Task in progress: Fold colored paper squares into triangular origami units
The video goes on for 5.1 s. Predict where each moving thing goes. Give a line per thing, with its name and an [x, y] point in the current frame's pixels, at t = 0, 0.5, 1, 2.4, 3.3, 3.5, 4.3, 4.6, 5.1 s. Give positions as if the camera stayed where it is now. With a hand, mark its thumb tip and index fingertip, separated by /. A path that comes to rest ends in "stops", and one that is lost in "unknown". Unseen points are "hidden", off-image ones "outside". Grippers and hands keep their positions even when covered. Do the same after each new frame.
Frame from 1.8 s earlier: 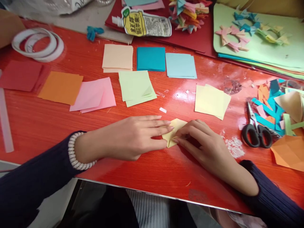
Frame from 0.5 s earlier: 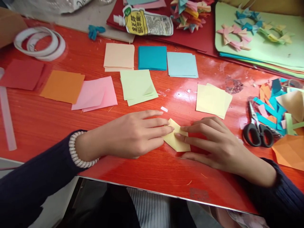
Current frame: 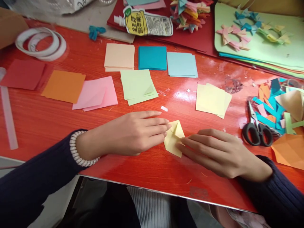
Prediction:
yellow folded origami paper: [174, 137] [172, 133] [173, 133] [172, 133] [173, 131] [179, 131] [175, 130] stops
left hand: [156, 138]/[167, 137] [154, 138]/[164, 140] [153, 141]/[169, 144] [158, 147]/[167, 142] [156, 145]/[170, 142] [158, 148]/[176, 135] [158, 141]/[170, 136] [157, 142]/[170, 137] [159, 143]/[173, 139]
right hand: [193, 152]/[181, 153] [179, 141]/[177, 142] [179, 141]/[181, 145] [177, 161]/[176, 139] [181, 150]/[179, 126] [181, 148]/[180, 120] [191, 151]/[183, 137] [191, 147]/[178, 135] [187, 148]/[180, 134]

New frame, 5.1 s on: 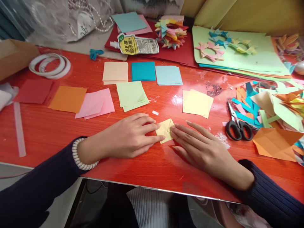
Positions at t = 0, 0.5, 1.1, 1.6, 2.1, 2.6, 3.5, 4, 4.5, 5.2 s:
left hand: [151, 143]/[164, 138] [154, 138]/[160, 135] [156, 138]/[159, 138] [157, 135]/[158, 134] [153, 140]/[160, 136] [153, 139]/[164, 133] [154, 137]/[160, 132] [158, 141]/[163, 126] [152, 132]/[158, 137] [162, 134]/[161, 139]
right hand: [177, 146]/[169, 134] [176, 142]/[171, 134] [173, 143]/[170, 135] [174, 140]/[169, 136] [178, 147]/[172, 139] [171, 153]/[166, 139] [172, 146]/[166, 138] [168, 143]/[163, 130] [178, 136]/[169, 131] [171, 140]/[167, 140]

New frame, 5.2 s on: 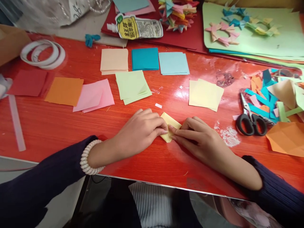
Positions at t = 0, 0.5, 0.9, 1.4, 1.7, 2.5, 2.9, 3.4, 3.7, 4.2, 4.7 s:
left hand: [166, 129]/[165, 133] [165, 129]/[163, 130] [162, 128]/[162, 131] [164, 129]/[162, 131] [163, 128]/[161, 132] [159, 134]/[164, 131] [157, 138]/[165, 134] [157, 145]/[167, 137] [157, 146]/[166, 138] [157, 146]/[167, 138] [158, 150]/[169, 140]
right hand: [175, 135]/[170, 135] [175, 136]/[169, 132] [175, 136]/[169, 131] [176, 135]/[168, 131] [175, 135]/[168, 131] [176, 136]/[168, 131] [176, 135]/[168, 130] [176, 135]/[168, 130] stops

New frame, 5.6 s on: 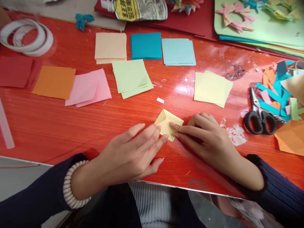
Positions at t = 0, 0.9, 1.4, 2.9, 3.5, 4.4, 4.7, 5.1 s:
yellow folded origami paper: [169, 124] [167, 132] [171, 131] [173, 135] [171, 134] [172, 136] [168, 138] [167, 134]
left hand: [160, 156]/[167, 136] [151, 143]/[163, 129] [154, 142]/[170, 136] [157, 152]/[169, 143] [157, 153]/[168, 145] [155, 155]/[163, 148] [157, 149]/[159, 140] [153, 145]/[158, 142]
right hand: [178, 133]/[172, 127] [179, 146]/[173, 143] [184, 143]/[174, 139] [182, 141]/[180, 126] [179, 141]/[179, 142] [189, 147]/[181, 145] [183, 146]/[172, 136] [179, 147]/[174, 141]

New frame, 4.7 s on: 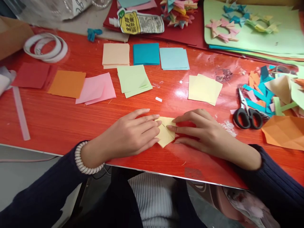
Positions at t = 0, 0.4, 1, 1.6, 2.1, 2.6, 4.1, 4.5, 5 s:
left hand: [156, 140]/[158, 134] [152, 138]/[157, 135] [157, 135]/[160, 132] [154, 131]/[167, 121] [153, 134]/[165, 122] [149, 137]/[160, 129] [146, 140]/[158, 132] [146, 145]/[160, 136] [145, 141]/[160, 132]
right hand: [178, 138]/[169, 130] [175, 140]/[171, 134] [176, 129]/[172, 126] [174, 127]/[165, 115] [173, 127]/[164, 116] [173, 127]/[165, 116] [173, 134]/[161, 124] [180, 132]/[168, 114] [182, 131]/[169, 116]

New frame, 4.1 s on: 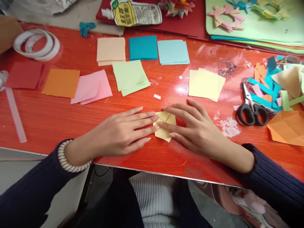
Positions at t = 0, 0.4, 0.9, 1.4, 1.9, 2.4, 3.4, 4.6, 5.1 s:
yellow folded origami paper: [165, 126] [164, 125] [165, 125] [163, 123] [163, 122] [163, 121] stops
left hand: [145, 139]/[157, 131] [144, 145]/[159, 135] [144, 141]/[158, 132] [147, 142]/[162, 126] [146, 142]/[157, 131] [146, 143]/[159, 134] [146, 143]/[160, 136] [149, 141]/[164, 130] [149, 140]/[165, 130]
right hand: [172, 133]/[160, 123] [179, 131]/[167, 113] [182, 130]/[167, 114] [175, 131]/[168, 127] [171, 130]/[171, 132] [171, 128]/[172, 129] [172, 129]/[167, 104] [176, 140]/[164, 136] [182, 144]/[171, 134]

